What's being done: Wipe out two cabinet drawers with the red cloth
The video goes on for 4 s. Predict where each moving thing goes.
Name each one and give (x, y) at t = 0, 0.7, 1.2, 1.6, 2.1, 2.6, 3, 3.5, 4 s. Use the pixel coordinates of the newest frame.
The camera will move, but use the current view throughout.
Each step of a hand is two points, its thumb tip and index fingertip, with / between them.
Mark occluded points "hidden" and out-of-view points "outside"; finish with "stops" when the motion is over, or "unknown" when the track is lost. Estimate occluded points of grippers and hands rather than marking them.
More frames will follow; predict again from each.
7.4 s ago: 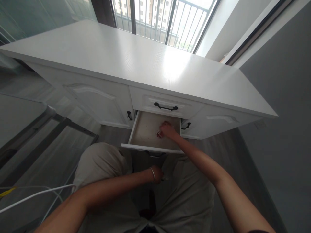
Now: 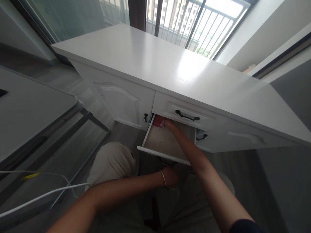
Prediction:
red cloth: (158, 121) (195, 153) (210, 148) (214, 150) (218, 151) (215, 149) (216, 150) (295, 65) (231, 91)
white drawer with black handle: (168, 144) (168, 144) (170, 143) (169, 141) (171, 127) (174, 127) (177, 130) stops
left hand: (176, 185)/(174, 181) (170, 189)/(169, 185) (170, 168)/(170, 164) (171, 165)/(170, 161) (173, 138)/(175, 135) (178, 133)/(178, 131) (161, 137)/(160, 134) (137, 140)/(138, 136) (140, 141)/(142, 136)
right hand: (161, 115)/(159, 119) (207, 154)/(205, 150) (222, 154)/(221, 149) (226, 155)/(224, 148) (232, 155)/(224, 148) (229, 154)/(223, 146) (231, 154)/(224, 147) (262, 89)/(271, 69) (227, 109)/(213, 104)

